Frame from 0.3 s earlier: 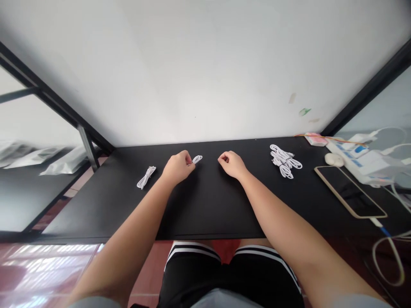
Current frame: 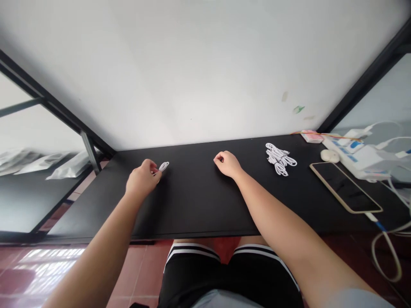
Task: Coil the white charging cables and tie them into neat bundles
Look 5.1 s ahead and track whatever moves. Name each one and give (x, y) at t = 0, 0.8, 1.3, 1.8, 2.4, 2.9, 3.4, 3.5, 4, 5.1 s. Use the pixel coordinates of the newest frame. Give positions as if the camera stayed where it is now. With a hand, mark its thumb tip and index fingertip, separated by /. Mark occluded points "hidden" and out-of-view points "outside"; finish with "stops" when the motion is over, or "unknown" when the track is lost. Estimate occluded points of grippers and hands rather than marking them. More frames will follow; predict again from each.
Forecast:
white charging cable: (161, 169) (148, 179) stops
white charging cable: (279, 167) (279, 167) (279, 167) (279, 167) (279, 167) (279, 167) (279, 167) (279, 167) (279, 164) (206, 157)
left hand: (160, 173)/(156, 170) (198, 163)/(196, 157) (208, 166)/(204, 156) (205, 168)/(203, 157) (205, 168)/(202, 157) (205, 168)/(202, 158) (206, 169)/(202, 158) (205, 169)/(202, 158) (205, 169)/(203, 158) (200, 153)/(202, 150)
right hand: (216, 160)/(216, 162) (219, 159)/(219, 154) (217, 159)/(222, 151) (217, 162)/(221, 153) (219, 166)/(224, 155) (220, 167)/(224, 156) (230, 160)/(232, 152) (238, 157)/(240, 150) (276, 168)/(285, 171) (209, 156)/(212, 162)

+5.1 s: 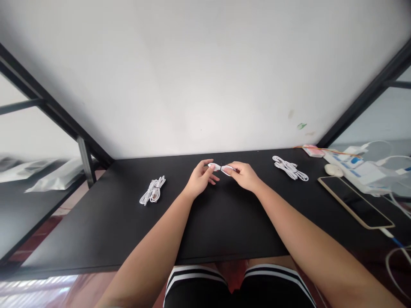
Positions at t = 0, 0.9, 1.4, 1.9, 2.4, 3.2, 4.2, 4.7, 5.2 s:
left hand: (216, 165)/(214, 161) (221, 169)/(217, 172) (221, 170)/(218, 173) (217, 167)/(214, 170) (219, 169)/(216, 172) (218, 167)/(214, 169) (223, 171)/(219, 174) stops
right hand: (225, 168)/(226, 174) (226, 172)/(219, 169) (229, 171)/(222, 176) (227, 165)/(229, 171) (225, 174)/(220, 172) (225, 175)/(224, 171) (232, 173)/(225, 174) stops

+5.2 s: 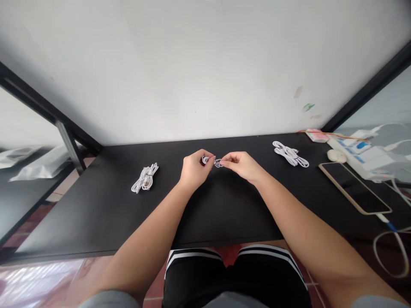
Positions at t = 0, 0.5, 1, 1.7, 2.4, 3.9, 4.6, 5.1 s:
right hand: (219, 162)/(220, 164) (223, 161)/(220, 164) (224, 159)/(219, 159) (224, 158)/(219, 159) (218, 165)/(219, 163) (224, 162)/(220, 171) (219, 163)/(218, 165) (226, 156)/(223, 157)

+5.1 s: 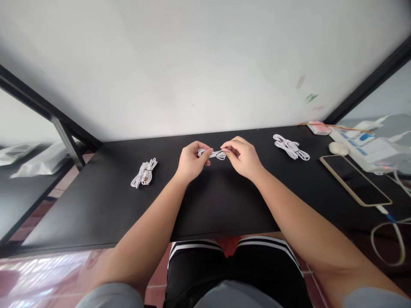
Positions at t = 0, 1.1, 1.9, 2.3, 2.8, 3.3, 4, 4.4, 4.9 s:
white charging cable: (212, 154) (204, 146) (214, 148) (210, 150) (213, 150) (214, 151) (221, 148) (213, 139) (217, 150)
left hand: (214, 150)/(209, 151) (201, 142)/(198, 139) (213, 151)/(210, 143) (212, 150)/(209, 144) (217, 150)/(217, 153) (214, 148)/(209, 151) (196, 137)/(200, 147) (141, 136)/(153, 143) (178, 132)/(184, 144)
right hand: (225, 150)/(222, 151) (221, 159)/(220, 160) (222, 156)/(218, 153) (217, 158)/(211, 146) (220, 148)/(212, 154) (217, 151)/(218, 152) (251, 130)/(248, 135) (273, 124)/(271, 129) (246, 131)/(243, 128)

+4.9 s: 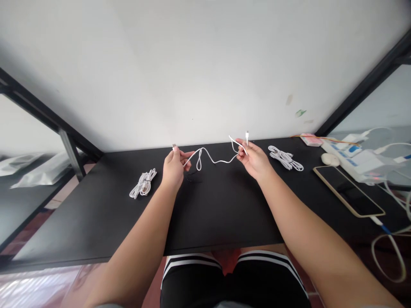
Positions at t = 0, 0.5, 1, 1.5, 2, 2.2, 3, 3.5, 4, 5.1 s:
white charging cable: (213, 161) (216, 168) (208, 158) (207, 165) (209, 166) (210, 167) (215, 163) (215, 170) (214, 170) (218, 171)
left hand: (177, 144)/(182, 155) (201, 156)/(195, 166) (182, 144)/(185, 161) (184, 146)/(188, 149) (193, 150)/(195, 157) (192, 150)/(191, 161) (191, 151)/(198, 145) (194, 151)/(205, 151) (191, 150)/(203, 151) (199, 154)/(209, 154)
right hand: (240, 144)/(237, 141) (232, 148)/(231, 158) (234, 146)/(231, 150) (230, 151)/(241, 160) (230, 149)/(229, 158) (222, 162)/(229, 158) (227, 152)/(230, 155) (221, 162)/(225, 159) (223, 157)/(229, 160) (225, 153)/(229, 156)

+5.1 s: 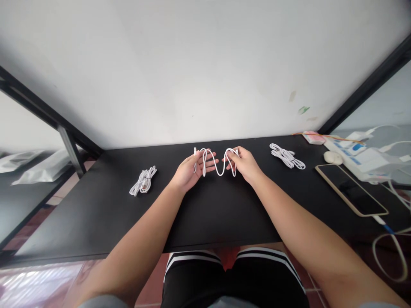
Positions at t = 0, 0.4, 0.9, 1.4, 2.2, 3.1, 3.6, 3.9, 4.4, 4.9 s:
white charging cable: (218, 169) (218, 168) (217, 164) (217, 165) (217, 166) (216, 160) (218, 161) (218, 165) (217, 165) (218, 171)
left hand: (200, 151)/(210, 151) (196, 150)/(207, 150) (189, 148)/(200, 148) (196, 151)/(198, 160) (211, 157)/(217, 160) (208, 158)/(214, 158) (210, 160)/(211, 160) (209, 159)/(207, 160) (207, 156)/(207, 160) (202, 157)/(206, 163)
right hand: (226, 151)/(230, 154) (229, 147)/(236, 153) (238, 144)/(239, 150) unknown

